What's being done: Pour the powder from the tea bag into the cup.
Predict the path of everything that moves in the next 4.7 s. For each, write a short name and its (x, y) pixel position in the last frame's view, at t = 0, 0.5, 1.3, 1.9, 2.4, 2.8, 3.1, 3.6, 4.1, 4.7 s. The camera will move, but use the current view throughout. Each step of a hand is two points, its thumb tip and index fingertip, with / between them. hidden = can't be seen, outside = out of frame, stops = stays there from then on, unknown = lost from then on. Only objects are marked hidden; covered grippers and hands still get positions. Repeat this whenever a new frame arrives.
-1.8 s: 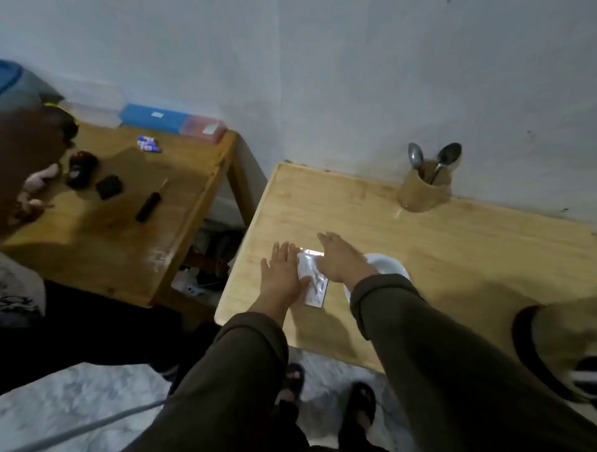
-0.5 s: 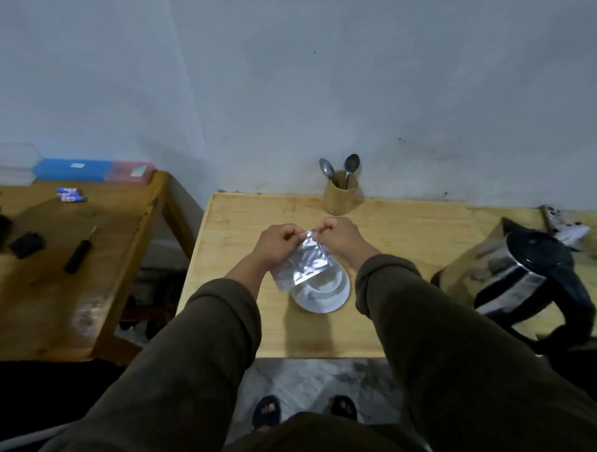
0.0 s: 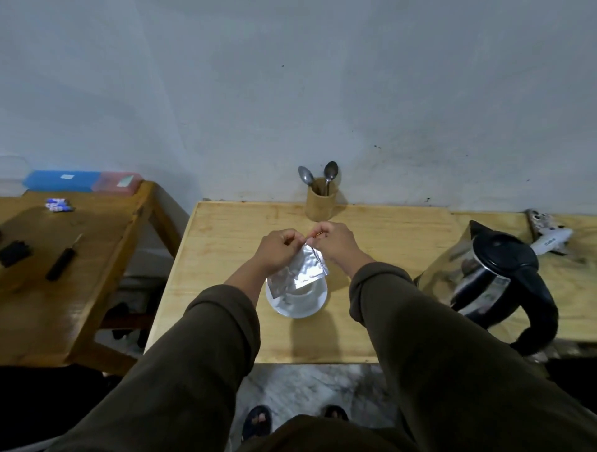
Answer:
silver foil sachet: (298, 270) (300, 266) (276, 273) (281, 279) (292, 274) (296, 267) (297, 263) (297, 265) stops
left hand: (302, 237)/(305, 244) (298, 237)/(306, 241) (272, 240)/(284, 245) (271, 254)/(277, 259) (277, 262)/(276, 268) (282, 252)/(283, 260) (277, 251)/(282, 256) (280, 263)/(283, 263) (290, 264)/(289, 266) (290, 262)/(285, 266)
right hand: (308, 241)/(308, 239) (311, 235)/(307, 235) (302, 266)/(299, 265) (307, 274)/(302, 277) (309, 275)/(307, 277) (313, 267)/(316, 270) (312, 269)/(318, 275) (316, 268)/(320, 276) (316, 262)/(322, 271) (311, 270)/(317, 274)

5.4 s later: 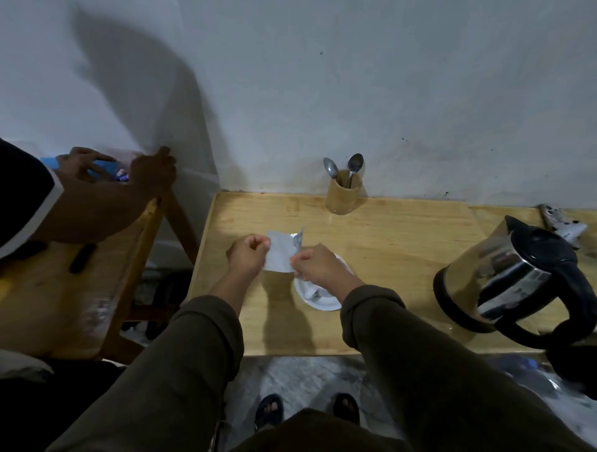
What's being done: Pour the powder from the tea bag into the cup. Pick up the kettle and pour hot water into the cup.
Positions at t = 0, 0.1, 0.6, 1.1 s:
silver foil sachet: (282, 252) (275, 260) (265, 287) (278, 288)
left hand: (266, 242)/(268, 241) (260, 258)/(259, 253) (259, 299)/(255, 297) (272, 280)/(270, 270)
right hand: (296, 265)/(292, 274) (286, 281)/(281, 288) (269, 299)/(276, 300) (312, 282)/(300, 282)

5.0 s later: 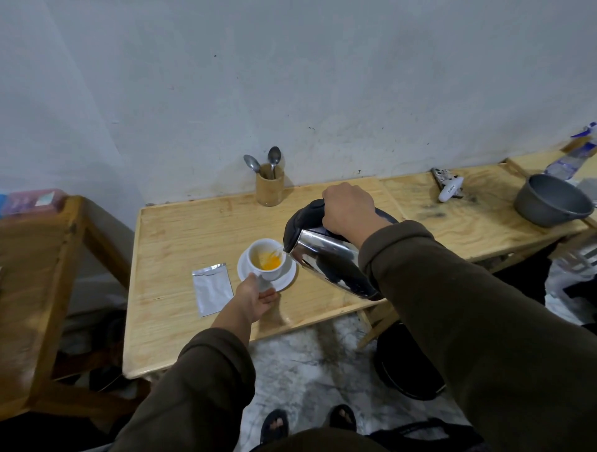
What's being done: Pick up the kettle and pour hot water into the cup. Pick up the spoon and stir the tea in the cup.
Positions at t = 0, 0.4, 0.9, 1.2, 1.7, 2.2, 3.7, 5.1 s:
steel electric kettle with black handle: (334, 251) (333, 251) (332, 252) (332, 252) (332, 253) (340, 253) (423, 223) (418, 222)
left hand: (258, 273)/(261, 280) (261, 274)/(263, 279) (261, 272)/(260, 279) (260, 271)/(259, 280) (258, 272)/(259, 281) (261, 272)/(268, 277) (306, 289)/(288, 286) (248, 275)/(243, 281)
right hand: (332, 210)/(330, 202) (331, 209)/(328, 201) (329, 209)/(327, 201) (330, 209)/(328, 201) (330, 210)/(328, 200) (349, 210)/(347, 207) (450, 236)/(449, 228) (324, 213)/(322, 214)

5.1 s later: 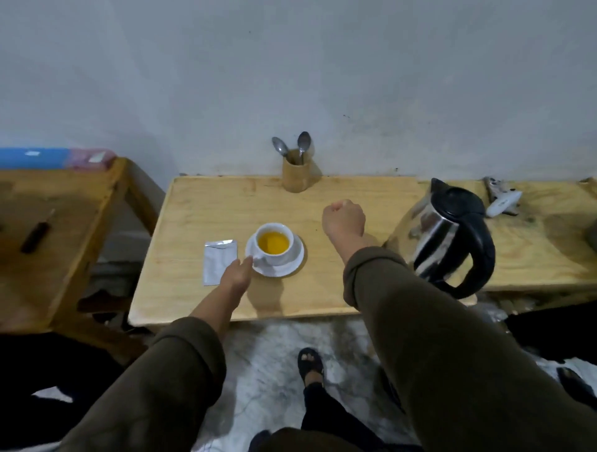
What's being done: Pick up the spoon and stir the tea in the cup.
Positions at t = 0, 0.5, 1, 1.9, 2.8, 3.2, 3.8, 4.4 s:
metal spoon: (285, 153) (285, 153) (284, 154) (290, 189) (286, 236) (277, 228) stops
left hand: (250, 255)/(247, 260) (259, 256)/(258, 256) (258, 260)/(258, 255) (262, 254)/(257, 265) (260, 253)/(254, 260) stops
right hand: (333, 206)/(333, 207) (297, 157)/(299, 162) (297, 152)/(296, 160) (287, 172)/(287, 166) (284, 224)/(283, 234) (281, 216)/(276, 220) stops

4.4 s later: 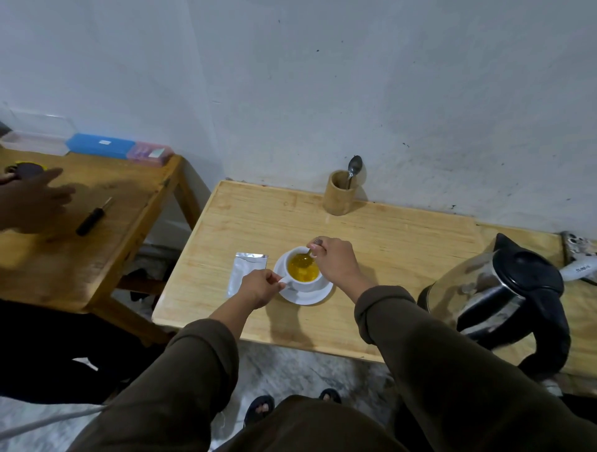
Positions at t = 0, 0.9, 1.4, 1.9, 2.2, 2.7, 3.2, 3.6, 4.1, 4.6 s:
metal spoon: (310, 253) (312, 253) (309, 256) (310, 258) (303, 255) (305, 255) (306, 256) (307, 253) (307, 253) (310, 271)
right hand: (316, 242)/(309, 251) (316, 242)/(312, 250) (309, 245)/(309, 254) (310, 245)/(310, 254) (304, 247)/(302, 256) (307, 247)/(303, 255) (308, 249)/(303, 256) (310, 246)/(304, 251) (310, 245)/(305, 251) (303, 270)/(305, 273)

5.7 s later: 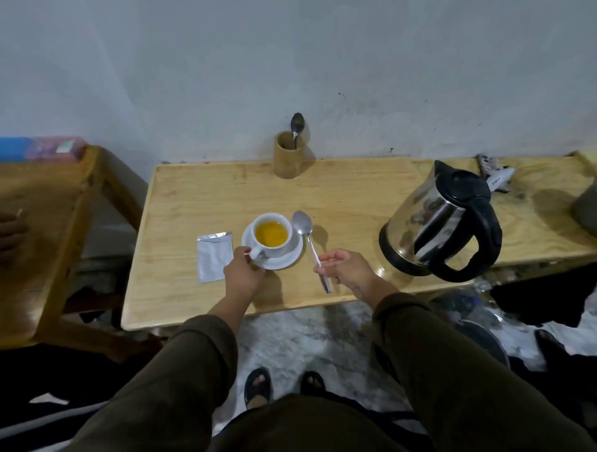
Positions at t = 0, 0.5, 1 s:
metal spoon: (312, 248) (326, 248) (324, 249)
right hand: (315, 272)/(321, 262) (327, 267)/(331, 262) (328, 261)/(328, 261)

